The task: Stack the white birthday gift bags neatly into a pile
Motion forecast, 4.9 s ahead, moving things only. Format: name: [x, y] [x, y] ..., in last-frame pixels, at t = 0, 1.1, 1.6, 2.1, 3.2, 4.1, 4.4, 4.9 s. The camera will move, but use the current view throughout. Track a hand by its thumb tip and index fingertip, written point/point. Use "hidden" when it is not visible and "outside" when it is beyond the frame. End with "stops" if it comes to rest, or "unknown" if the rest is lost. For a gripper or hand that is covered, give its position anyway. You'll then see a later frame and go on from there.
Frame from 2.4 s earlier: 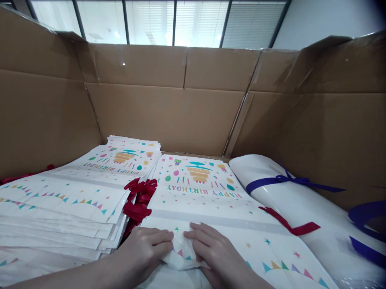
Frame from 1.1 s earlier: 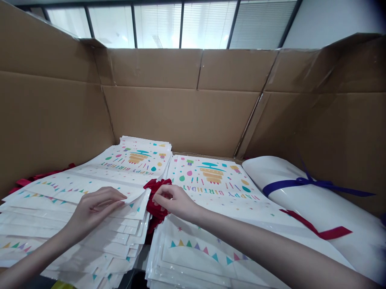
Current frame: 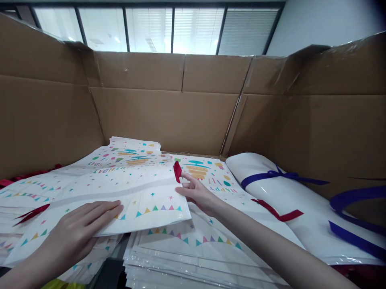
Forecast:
white birthday gift bag: [115, 186] [204, 209] [203, 206] [203, 209] [197, 205] [197, 205] hidden hidden
white birthday gift bag: hidden [108, 174] [108, 174] [108, 174] [93, 183] [145, 192] [196, 204] [210, 205]
left hand: [98, 223]/[123, 209] [141, 212]/[151, 209] [138, 209]/[146, 211] [129, 210]/[139, 194] [115, 217]/[129, 208] [121, 235]/[144, 219] [149, 246]/[175, 242] [177, 265]/[192, 250]

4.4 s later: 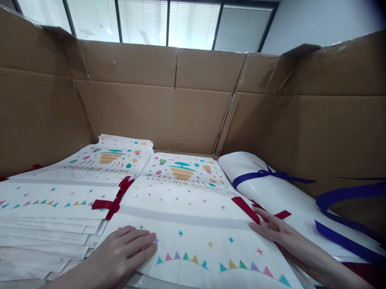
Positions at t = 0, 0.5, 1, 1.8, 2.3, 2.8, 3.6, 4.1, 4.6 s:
white birthday gift bag: [184, 207] [199, 208] [193, 206] [190, 207] [190, 207] [190, 207] hidden hidden hidden
white birthday gift bag: [84, 181] [84, 181] [84, 181] [78, 192] [116, 202] [145, 204] [189, 209] stops
left hand: [131, 257]/[159, 250] [159, 277]/[177, 259] [91, 213]/[102, 195] [106, 225]/[123, 218] [120, 257]/[146, 247] [145, 259]/[168, 249] [131, 261]/[161, 251] [85, 220]/[96, 202] [63, 210]/[78, 198]

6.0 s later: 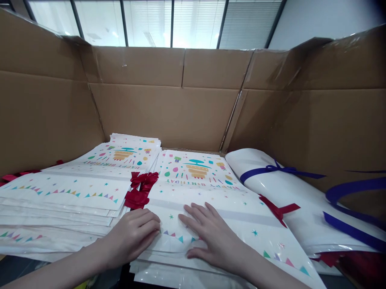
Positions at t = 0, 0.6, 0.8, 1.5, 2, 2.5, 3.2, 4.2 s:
white birthday gift bag: [204, 202] [204, 204] [204, 203] [202, 202] [200, 201] [196, 197] stops
white birthday gift bag: [96, 173] [96, 173] [96, 173] [96, 173] [96, 173] [96, 173] [99, 177] [164, 187]
left hand: [155, 227]/[159, 232] [157, 226]/[162, 228] [157, 229]/[164, 229] [156, 233]/[166, 231] [157, 245]/[162, 229] [113, 208]/[120, 198] [113, 208]/[123, 202] [125, 218]/[145, 210]
right hand: [188, 260]/[178, 219] [185, 268]/[177, 221] [187, 247]/[179, 222] [196, 244]/[185, 244] [195, 247]/[181, 240] [160, 232]/[163, 222] unknown

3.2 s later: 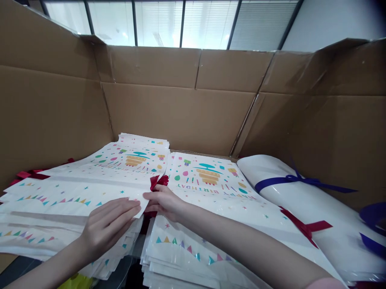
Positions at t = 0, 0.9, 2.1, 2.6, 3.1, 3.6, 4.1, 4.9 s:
white birthday gift bag: [109, 178] [181, 194] [217, 207] [216, 208] [214, 208] stops
white birthday gift bag: hidden [130, 175] [130, 175] [130, 175] [130, 175] [113, 176] [111, 177] [160, 193]
left hand: [129, 216]/[140, 211] [141, 228]/[163, 221] [139, 195]/[152, 198] [136, 194]/[151, 197] [134, 211]/[145, 195] [104, 212]/[113, 209] [111, 204]/[120, 205] [128, 225]/[154, 217]

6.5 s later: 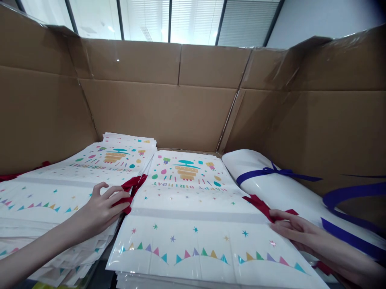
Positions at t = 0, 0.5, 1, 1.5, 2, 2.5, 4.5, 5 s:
white birthday gift bag: [86, 178] [86, 178] [86, 178] [86, 178] [86, 178] [79, 177] [196, 205] [191, 204]
left hand: [120, 204]/[131, 204] [111, 203]/[131, 201] [112, 201]/[133, 199] [128, 252]/[144, 242] [78, 222]/[92, 214] [69, 202]/[77, 201] [167, 259]/[176, 255] [91, 227]/[105, 204]

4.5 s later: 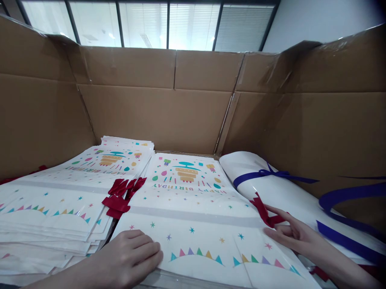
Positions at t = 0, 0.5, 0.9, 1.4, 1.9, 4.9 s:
white birthday gift bag: [190, 209] [187, 207] [183, 207] [174, 206] [174, 206] hidden
white birthday gift bag: [83, 182] [83, 182] [75, 182] [66, 181] [61, 189] [189, 207]
left hand: [155, 264]/[165, 260] [83, 231]/[98, 207] [72, 224]/[85, 222] [73, 206]/[74, 206] [75, 222]/[84, 223] [87, 222]/[100, 198]

